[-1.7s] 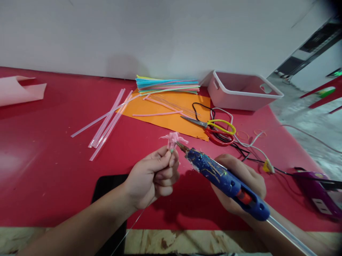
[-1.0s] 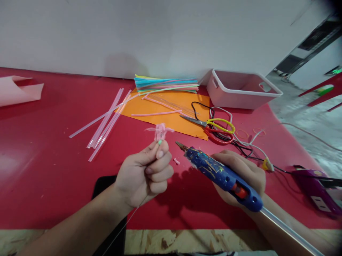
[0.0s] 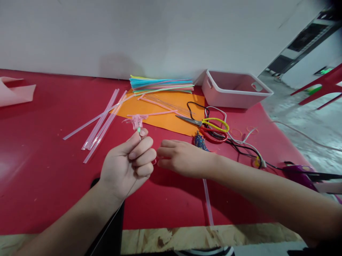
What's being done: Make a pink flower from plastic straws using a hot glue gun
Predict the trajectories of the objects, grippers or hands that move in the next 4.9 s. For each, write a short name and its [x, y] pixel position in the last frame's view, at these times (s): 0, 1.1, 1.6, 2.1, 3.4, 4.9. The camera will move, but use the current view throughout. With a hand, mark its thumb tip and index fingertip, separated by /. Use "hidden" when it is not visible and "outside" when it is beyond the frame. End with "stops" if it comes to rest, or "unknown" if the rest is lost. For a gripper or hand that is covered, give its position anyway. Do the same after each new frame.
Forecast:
pink straw flower on a wire stem: [137, 122] [162, 140] [164, 143] [165, 144] [177, 146] [163, 133]
small pink straw petal: hidden [169, 154] [170, 145] [173, 146] hidden hidden
left hand: [141, 134]/[141, 137] [166, 156]/[165, 156] [168, 158]/[167, 160] [169, 160]/[168, 162] [185, 156]/[179, 159] [176, 146]/[170, 144]
right hand: [160, 165]/[165, 166] [178, 152]/[176, 155] [179, 146]/[177, 149] [178, 149]/[174, 151] [170, 172]/[170, 176] [170, 172]/[172, 174]

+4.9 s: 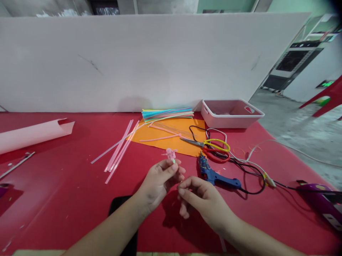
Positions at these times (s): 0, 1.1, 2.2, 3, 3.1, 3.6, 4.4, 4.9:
pink straw flower on a wire stem: [170, 155] [171, 156] [171, 158] [163, 150] [163, 149] [159, 146] [158, 146] [160, 148]
small pink straw petal: hidden [180, 180] [180, 180] [180, 180] [180, 180] [180, 180] [181, 148] [170, 156]
left hand: [181, 166]/[177, 164] [172, 157]/[172, 161] [179, 165]/[175, 168] [171, 158]/[169, 163] [169, 157]/[167, 163] [160, 155]/[160, 159] [162, 153]/[159, 161] [163, 156]/[160, 166]
right hand: [178, 188]/[180, 192] [176, 189]/[179, 194] [177, 189]/[179, 193] [182, 188]/[182, 193] [182, 188]/[182, 192] [193, 170]/[189, 170] [180, 145]/[178, 146] [172, 157]/[168, 154]

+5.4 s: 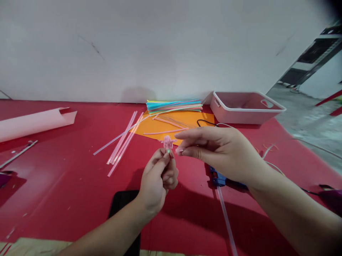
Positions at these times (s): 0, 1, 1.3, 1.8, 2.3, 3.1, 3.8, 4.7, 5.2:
pink straw flower on a wire stem: [167, 143] [170, 144] [169, 144] [169, 144] [171, 144] [172, 144] [168, 144] [170, 165] [177, 152]
small pink straw petal: [179, 151] [183, 143] [182, 139] [174, 144] [174, 144] [175, 144] hidden hidden hidden
left hand: [171, 152]/[168, 160] [174, 153]/[170, 160] [174, 152]/[171, 160] [175, 152]/[173, 159] [175, 153]/[175, 160] [177, 154]/[172, 161] [174, 153]/[172, 158] [171, 174]/[175, 172] [176, 163]/[175, 169]
right hand: [184, 152]/[173, 138] [187, 142]/[180, 138] [188, 140]/[186, 138] [184, 144]/[177, 147] [182, 148]/[175, 148] [182, 148]/[176, 151] [188, 150]/[181, 146] [180, 172]/[171, 168] [214, 158]/[207, 147]

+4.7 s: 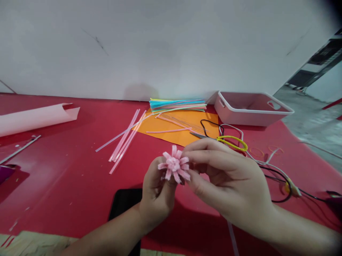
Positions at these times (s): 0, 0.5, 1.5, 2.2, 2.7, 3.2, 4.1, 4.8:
pink straw flower on a wire stem: [174, 165] [181, 153] [166, 138] [180, 150] [179, 163] [182, 165] [187, 151] [188, 152]
blue hot glue gun: [222, 180] [222, 180] [222, 180] [222, 180] [222, 180] [221, 178] [237, 196] [238, 193]
left hand: [176, 175]/[179, 172] [181, 163]/[180, 169] [170, 147]/[165, 154] [181, 162]/[176, 166] [180, 170]/[176, 169] [179, 171]/[180, 172] [180, 162]/[177, 171] [181, 163]/[178, 172]
right hand: [186, 173]/[177, 169] [221, 160]/[214, 149] [181, 190]/[176, 197] [184, 179]/[178, 182] [245, 173]/[230, 166] [236, 187]/[221, 173] [227, 194]/[224, 187] [230, 192]/[229, 188]

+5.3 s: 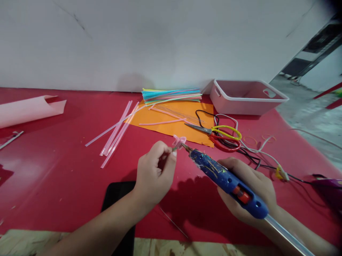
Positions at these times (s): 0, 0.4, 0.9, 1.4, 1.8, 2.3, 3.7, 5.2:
pink straw flower on a wire stem: [179, 142] [178, 141] [167, 133] [152, 126] [149, 124] [171, 137] [173, 140] [162, 131]
blue hot glue gun: [227, 181] [222, 183] [213, 170] [209, 169] [206, 168] stops
small pink straw petal: [163, 173] [163, 173] [163, 173] [163, 173] [171, 160] [191, 127] [175, 140] hidden
left hand: [172, 154]/[169, 163] [171, 152]/[168, 161] [167, 144]/[160, 151] [160, 134]/[150, 144] [157, 130]/[147, 143] [172, 146]/[161, 154] [167, 151]/[165, 161] [167, 142]/[161, 149]
right hand: [222, 181]/[218, 172] [219, 183]/[215, 171] [217, 175]/[210, 164] [184, 170]/[184, 173] [168, 169]/[166, 174] [202, 131]/[192, 127] [181, 145]/[180, 148] [179, 147]/[178, 144]

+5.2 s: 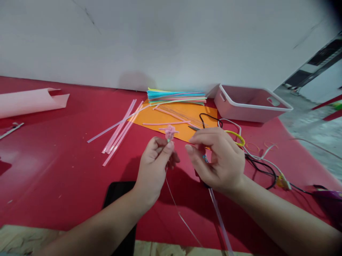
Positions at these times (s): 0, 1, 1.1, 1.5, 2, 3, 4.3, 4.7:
pink straw flower on a wire stem: [170, 132] [164, 129] [157, 126] [156, 126] [180, 144] [183, 150] [176, 138] [177, 139]
left hand: [174, 143]/[168, 150] [168, 138]/[163, 143] [163, 136]/[159, 139] [174, 136]/[165, 142] [192, 154]/[182, 170] [187, 156]/[181, 156] [179, 138]/[178, 150] [182, 143]/[181, 152]
right hand: [188, 149]/[188, 147] [172, 180]/[163, 177] [172, 184]/[162, 182] [179, 204]/[172, 206] [184, 221]/[182, 216] [190, 156]/[184, 136] [185, 146]/[175, 136] [184, 145]/[177, 137]

